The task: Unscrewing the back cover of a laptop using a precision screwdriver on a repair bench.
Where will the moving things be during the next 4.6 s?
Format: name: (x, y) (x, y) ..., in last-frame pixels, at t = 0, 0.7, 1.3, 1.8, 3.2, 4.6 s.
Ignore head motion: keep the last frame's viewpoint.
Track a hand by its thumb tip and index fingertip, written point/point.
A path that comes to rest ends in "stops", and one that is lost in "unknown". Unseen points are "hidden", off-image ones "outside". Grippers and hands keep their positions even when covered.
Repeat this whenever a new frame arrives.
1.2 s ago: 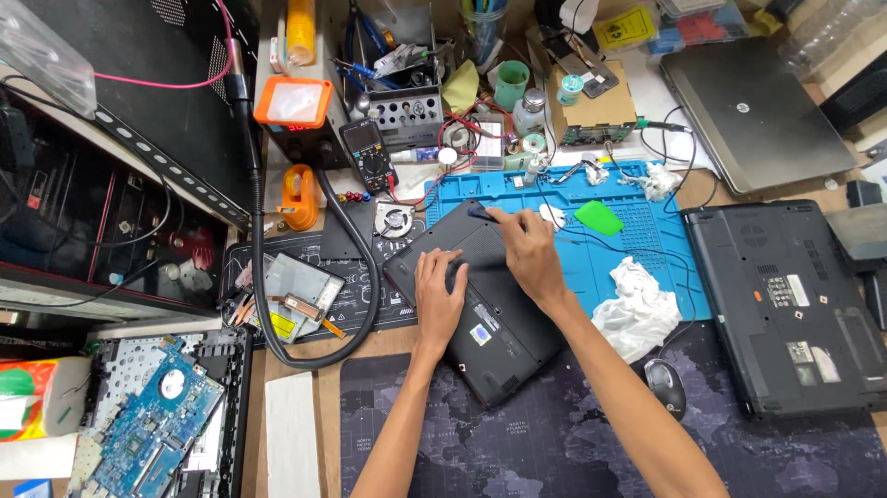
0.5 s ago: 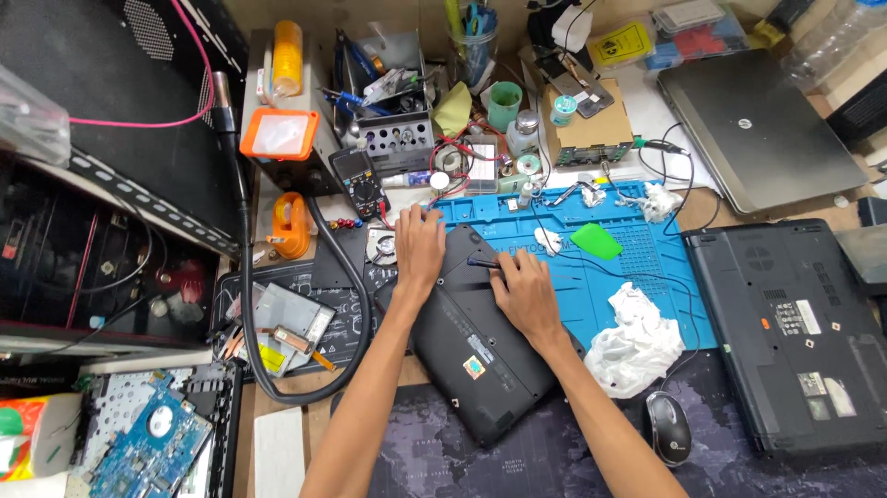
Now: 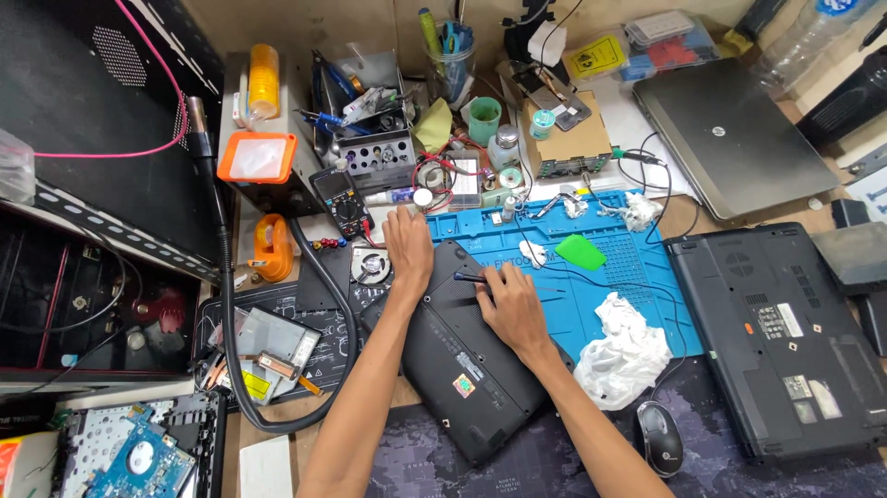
precision screwdriver with dark blue handle: (471, 278) (470, 279) (469, 278) (471, 277) (498, 322) (474, 341)
left hand: (422, 229)/(420, 229) (426, 225)/(425, 227) (426, 223)/(424, 223) (431, 227)/(427, 228) (398, 364)/(390, 366) (400, 369)/(408, 363)
right hand: (478, 284)/(483, 283) (477, 286)/(483, 284) (477, 285)/(483, 284) (477, 285)/(483, 284) (515, 326)/(522, 316) (502, 335)/(499, 323)

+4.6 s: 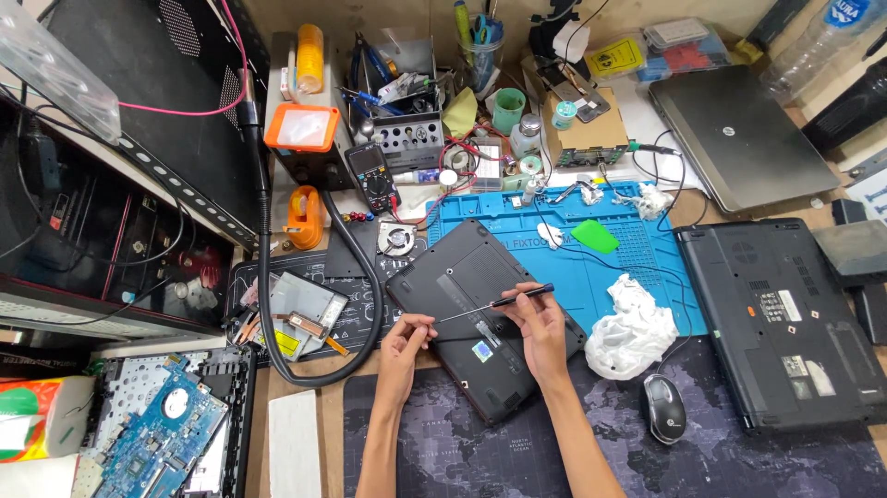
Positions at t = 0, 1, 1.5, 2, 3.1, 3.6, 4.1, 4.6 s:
precision screwdriver with dark blue handle: (496, 303) (495, 304) (496, 304) (495, 305) (568, 291) (532, 305) (520, 306) (523, 306)
left hand: (425, 326)/(433, 320) (427, 327)/(435, 320) (428, 327)/(435, 320) (427, 326)/(437, 321) (432, 324)/(443, 312) (461, 332)/(455, 306) stops
right hand: (523, 297)/(520, 287) (518, 298)/(516, 288) (519, 298)/(516, 288) (518, 299)/(515, 289) (586, 289)/(631, 267) (533, 311)/(543, 296) (517, 312)/(528, 304) (512, 318)/(534, 307)

